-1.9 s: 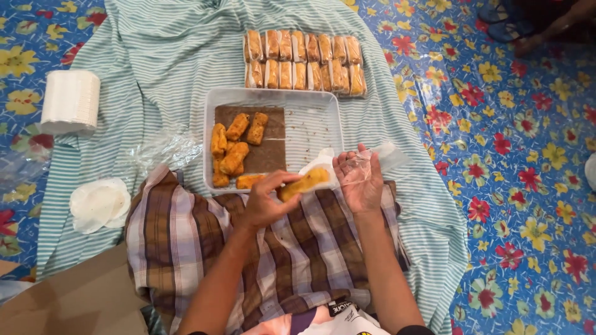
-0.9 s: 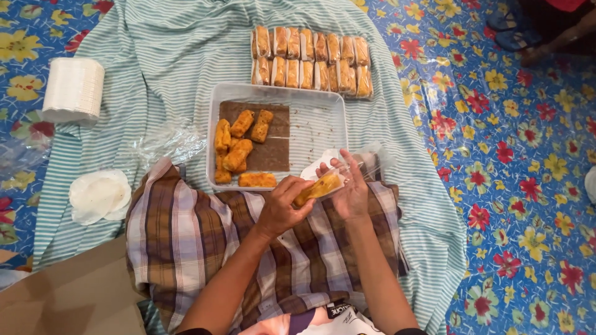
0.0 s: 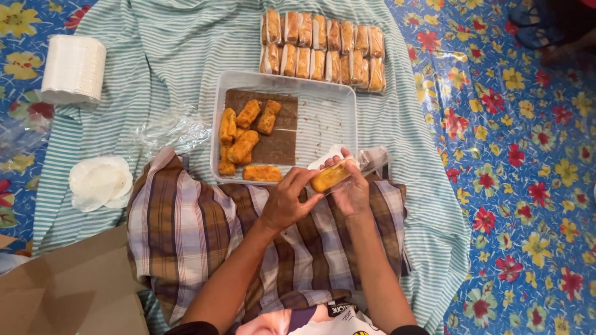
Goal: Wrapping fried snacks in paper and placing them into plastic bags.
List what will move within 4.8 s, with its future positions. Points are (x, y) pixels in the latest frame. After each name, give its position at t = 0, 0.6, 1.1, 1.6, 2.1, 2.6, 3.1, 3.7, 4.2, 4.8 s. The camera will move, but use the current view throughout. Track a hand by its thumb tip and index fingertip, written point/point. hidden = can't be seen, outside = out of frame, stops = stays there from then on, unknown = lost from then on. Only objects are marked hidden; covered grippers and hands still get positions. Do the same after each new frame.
fried snack in white paper liner: (332, 176) (339, 174) (336, 171) (334, 165) (337, 169) (335, 168) (331, 163) (320, 159) (329, 166) (330, 163)
small clear plastic bag: (353, 167) (358, 165) (354, 159) (354, 154) (353, 156) (348, 158) (337, 157) (324, 154) (332, 163) (327, 168)
left hand: (323, 194)/(321, 171) (322, 195)/(321, 180) (319, 192)/(312, 171) (316, 190)/(314, 180) (315, 190)/(315, 185) (312, 187)/(310, 182) (305, 179)/(299, 173) (301, 185)/(299, 189) (310, 187)/(303, 186) (305, 179)/(297, 185)
right hand: (348, 162)/(342, 149) (332, 174)/(333, 154) (318, 177)/(323, 152) (374, 153)/(347, 129) (349, 158)/(342, 139) (324, 167)/(329, 145) (303, 179)/(311, 152) (328, 174)/(308, 146) (338, 153)/(333, 136) (305, 177)/(315, 150)

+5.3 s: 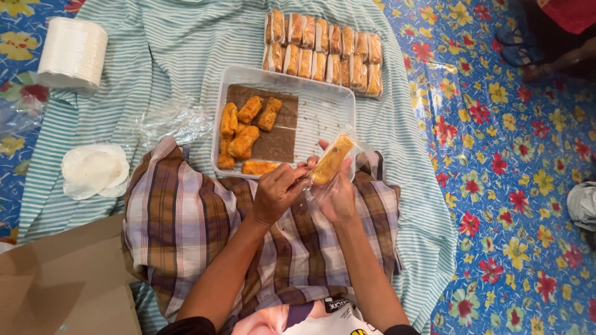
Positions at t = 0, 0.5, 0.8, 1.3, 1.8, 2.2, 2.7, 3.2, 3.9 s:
fried snack in white paper liner: (332, 159) (332, 163) (330, 160) (333, 163) (332, 162) (331, 163) (335, 158) (351, 156) (317, 201)
small clear plastic bag: (329, 165) (328, 169) (327, 169) (330, 169) (329, 167) (328, 169) (332, 166) (349, 167) (321, 203)
left hand: (311, 177)/(308, 173) (307, 179)/(300, 183) (311, 181)/(303, 183) (319, 187)/(313, 176) (309, 178)/(296, 189) (302, 175)/(290, 193) (311, 179)/(293, 191) (310, 177)/(303, 185) (309, 180)/(310, 177)
right hand: (352, 159)/(321, 142) (342, 168)/(315, 149) (361, 161)/(329, 140) (334, 164)/(331, 145) (305, 178)/(325, 146) (300, 183)/(322, 150) (312, 176)/(320, 157) (359, 158)/(336, 149) (339, 181)/(308, 191)

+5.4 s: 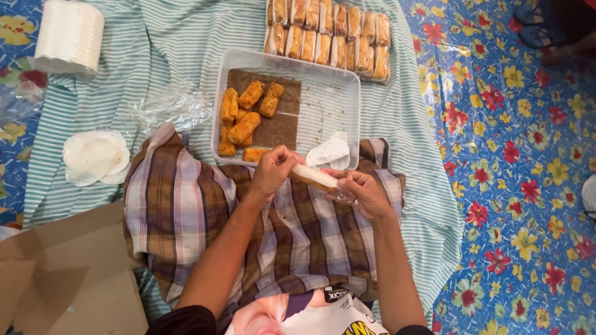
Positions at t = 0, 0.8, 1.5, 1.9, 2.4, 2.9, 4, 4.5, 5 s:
fried snack in white paper liner: (315, 178) (318, 171) (312, 170) (305, 162) (321, 184) (323, 189) stops
small clear plastic bag: (322, 181) (322, 174) (317, 173) (312, 170) (323, 188) (323, 192) stops
left hand: (298, 158)/(292, 165) (299, 174)/(298, 140) (316, 183)/(311, 160) (309, 171)/(303, 157) (323, 193)/(322, 175) (327, 191)/(322, 180) (313, 183)/(319, 173) (312, 182)/(320, 171) (313, 177)/(320, 168)
right hand: (338, 181)/(351, 191) (342, 178)/(347, 184) (341, 175)/(333, 177) (347, 181)/(349, 202) (349, 180)/(337, 166) (324, 189)/(314, 173) (323, 211)/(316, 180) stops

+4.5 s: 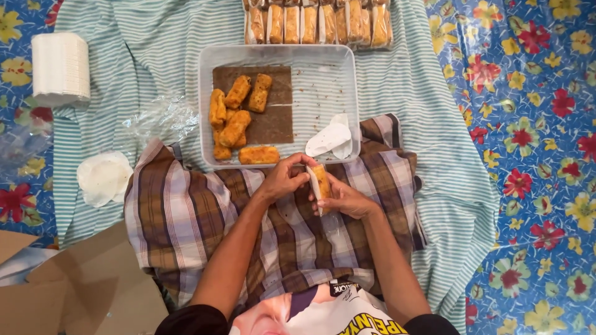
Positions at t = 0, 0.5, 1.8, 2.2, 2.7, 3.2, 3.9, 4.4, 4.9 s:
fried snack in white paper liner: (319, 184) (319, 184) (332, 179) (340, 168) (348, 156) (345, 160) stops
small clear plastic bag: (319, 190) (320, 189) (330, 185) (336, 178) (343, 164) (339, 169) stops
left hand: (308, 176)/(316, 162) (308, 170)/(315, 159) (299, 170)/(298, 162) (296, 164)/(298, 165) (300, 152)/(286, 139) (298, 156)/(296, 150) (303, 160)/(301, 156) stops
right hand: (318, 204)/(309, 174) (319, 203)/(310, 170) (337, 190)/(324, 161) (352, 177)/(336, 152) (361, 169)/(350, 141) (361, 170)/(347, 144) stops

